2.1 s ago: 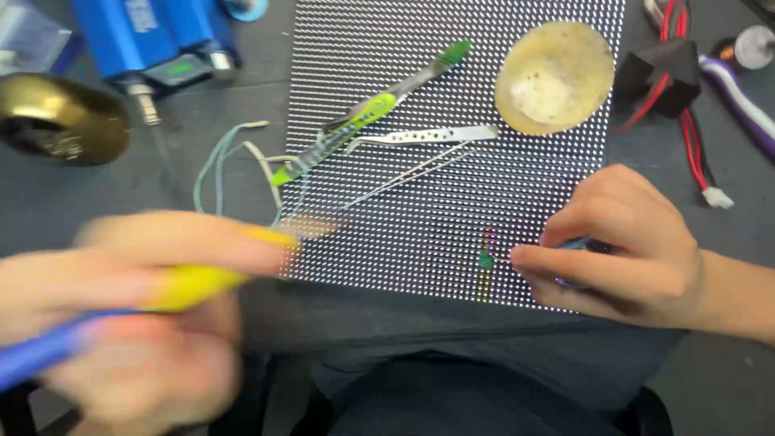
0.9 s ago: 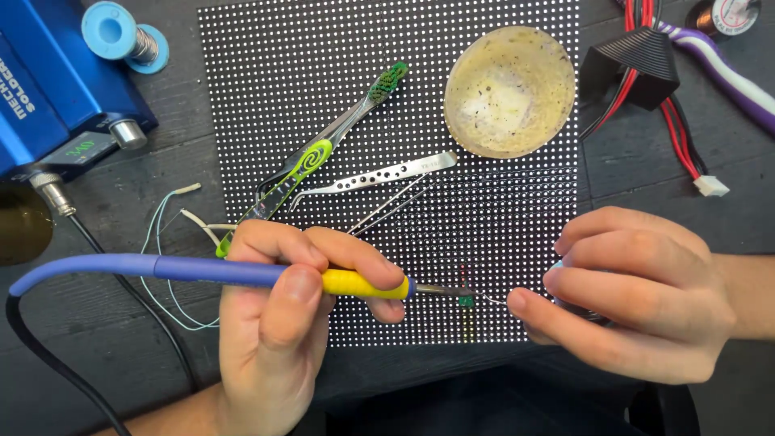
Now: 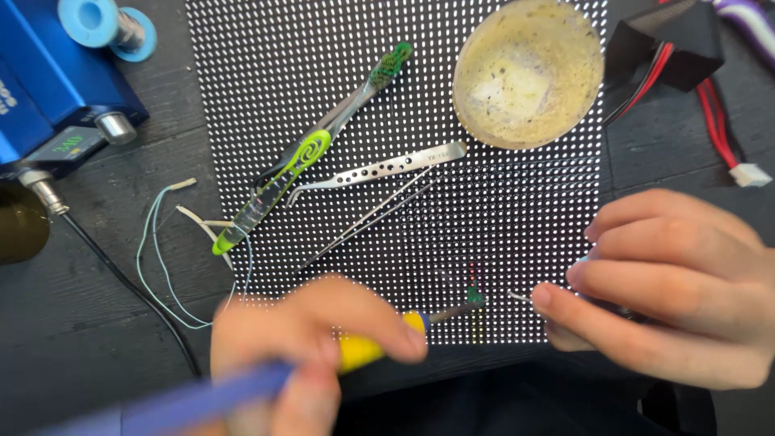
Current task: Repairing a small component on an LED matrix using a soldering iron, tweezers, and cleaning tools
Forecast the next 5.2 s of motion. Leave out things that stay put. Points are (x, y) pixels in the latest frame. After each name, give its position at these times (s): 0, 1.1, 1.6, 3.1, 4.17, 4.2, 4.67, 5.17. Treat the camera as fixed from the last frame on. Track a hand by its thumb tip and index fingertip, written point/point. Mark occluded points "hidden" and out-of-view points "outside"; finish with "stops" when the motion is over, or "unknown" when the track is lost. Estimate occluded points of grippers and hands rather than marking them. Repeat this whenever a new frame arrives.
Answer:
soldering iron with blue and yellow handle: (309, 366) (415, 344) (417, 350) (402, 358) outside outside outside hidden
blue spool of solder wire with label: (596, 285) (592, 286) (595, 284) (613, 286) (748, 138) (746, 124) (718, 92) (708, 120)
left hand: (319, 375)/(323, 356) (407, 366)/(433, 358) (405, 371)/(435, 364) (406, 354)/(425, 362) outside outside unknown
right hand: (547, 323)/(544, 289) (532, 303)/(518, 275) (534, 303)/(519, 277) (532, 310)/(521, 281) (649, 191)/(654, 126) (651, 189)/(648, 129) (665, 243)/(646, 190) (645, 320)/(652, 274)

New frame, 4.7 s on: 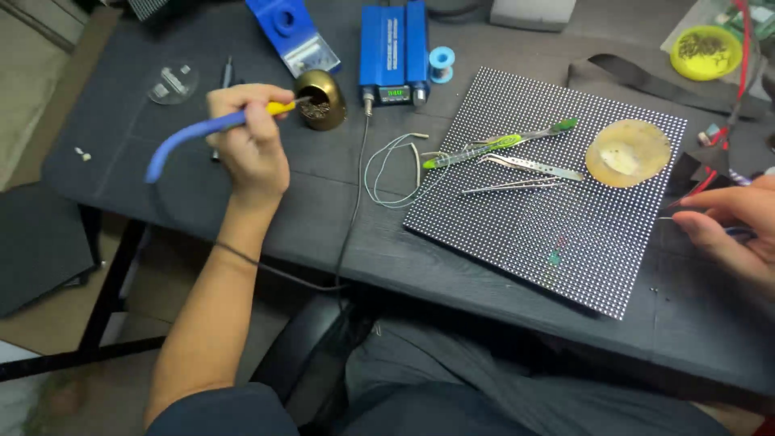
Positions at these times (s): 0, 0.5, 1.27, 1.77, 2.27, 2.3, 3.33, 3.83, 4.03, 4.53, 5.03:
soldering iron with blue and yellow handle: (248, 116) (192, 112) (312, 41) hidden hidden hidden hidden hidden hidden hidden hidden
blue spool of solder wire with label: (741, 230) (729, 235) (709, 242) (703, 241) stops
left hand: (257, 105)/(281, 101) (200, 92)/(244, 97) (322, 42)/(315, 34) unknown
right hand: (684, 225)/(680, 204) (665, 236)/(673, 228) (710, 242)/(729, 238) (696, 374)/(687, 349) (662, 434)/(662, 394) outside/(659, 396) (605, 301)/(607, 255) (576, 274)/(614, 207) (572, 264)/(605, 205) (564, 247)/(580, 213) (555, 242)/(568, 215)

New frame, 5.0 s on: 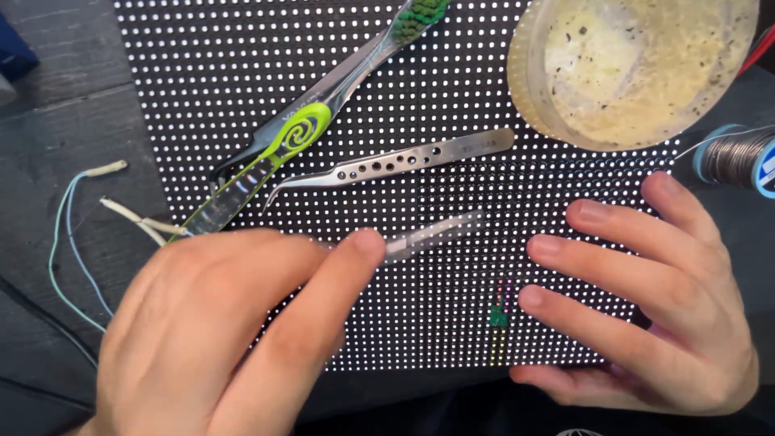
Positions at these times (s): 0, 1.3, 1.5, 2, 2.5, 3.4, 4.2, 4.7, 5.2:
straight metal tweezers: (394, 246) (426, 356) (424, 360) (431, 357) (427, 346) (523, 417) (464, 354) stops
left hand: (316, 272)/(369, 243) (417, 397)/(384, 377) (388, 381)/(386, 359) (418, 394)/(408, 388) (442, 374)/(404, 399) outside/(500, 415) (490, 370)/(483, 361) (483, 397)/(492, 370) (498, 365)/(488, 336)
right hand: (525, 376)/(534, 294) (535, 356)/(534, 282) (536, 354)/(535, 280) (543, 356)/(542, 280) (543, 355)/(543, 278) (562, 355)/(537, 358) (606, 334)/(599, 285) (606, 334)/(599, 288) (608, 332)/(593, 287)

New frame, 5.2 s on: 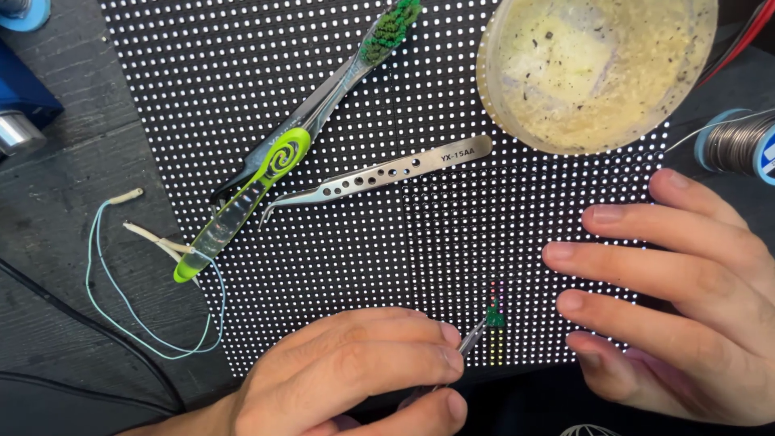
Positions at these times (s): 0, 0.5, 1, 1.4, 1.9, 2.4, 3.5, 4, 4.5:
straight metal tweezers: (451, 366) (450, 364) (453, 365) (452, 365) (501, 419) (460, 359) (466, 355) stops
left hand: (468, 385)/(453, 359) (466, 389)/(462, 364) (466, 389)/(462, 364) (468, 394)/(460, 366) outside/(491, 428) (441, 421)/(464, 399) (451, 412)/(466, 396) (437, 414)/(468, 395) (437, 417)/(467, 395)
right hand: (587, 348)/(571, 302) (584, 346)/(565, 298) (585, 347)/(561, 300) (584, 345)/(559, 300) (538, 373)/(519, 372) (616, 396)/(614, 363) (565, 356)/(574, 329) (567, 357)/(572, 328) (570, 358)/(568, 325)

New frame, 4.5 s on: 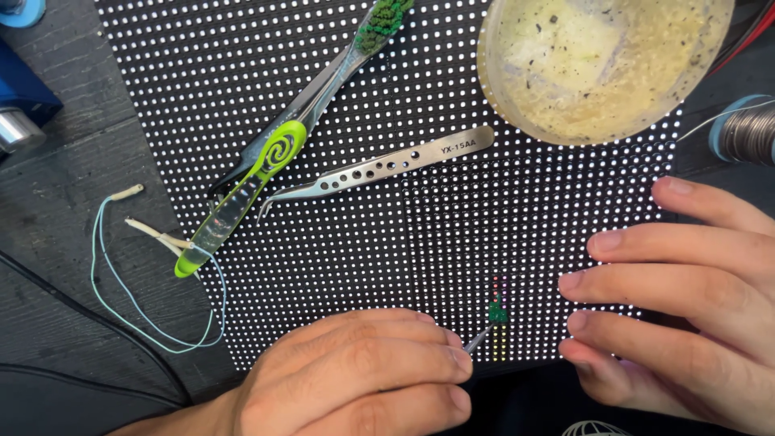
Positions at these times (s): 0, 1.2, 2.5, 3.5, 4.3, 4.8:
left hand: (432, 420)/(464, 397) (427, 412)/(466, 393) (437, 389)/(468, 388) (434, 408)/(463, 387) (446, 416)/(471, 398) (430, 418)/(467, 396)

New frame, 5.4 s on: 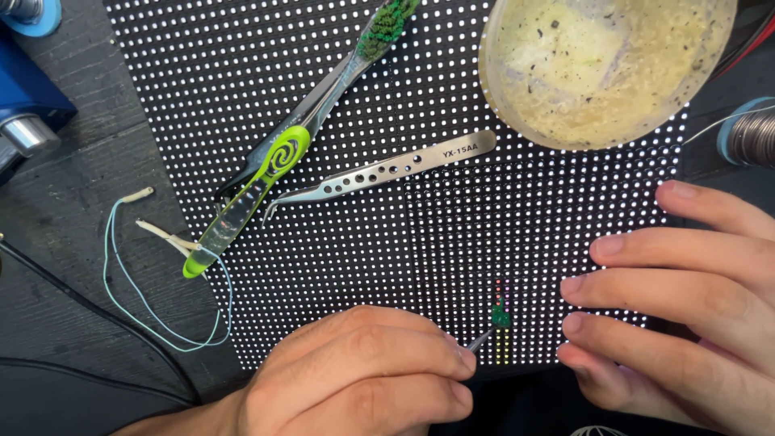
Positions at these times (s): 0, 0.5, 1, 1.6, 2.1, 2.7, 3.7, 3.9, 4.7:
straight metal tweezers: (467, 352) (466, 353) (471, 354) (467, 359) (471, 363) (309, 409) hidden hidden hidden
green and clear toothbrush: (286, 151) (286, 151) (286, 151) (286, 151) (286, 151) (286, 151) (286, 151) (286, 151) (326, 162)
left hand: (428, 424)/(466, 393) (430, 421)/(467, 396) (434, 424)/(469, 398) (434, 422)/(466, 405) (438, 430)/(470, 409) outside/(310, 360) outside unknown
right hand: (572, 358)/(568, 327) (573, 359)/(568, 328) (573, 359)/(569, 328) (572, 360)/(568, 329) (576, 363)/(571, 331) outside/(614, 378) unknown

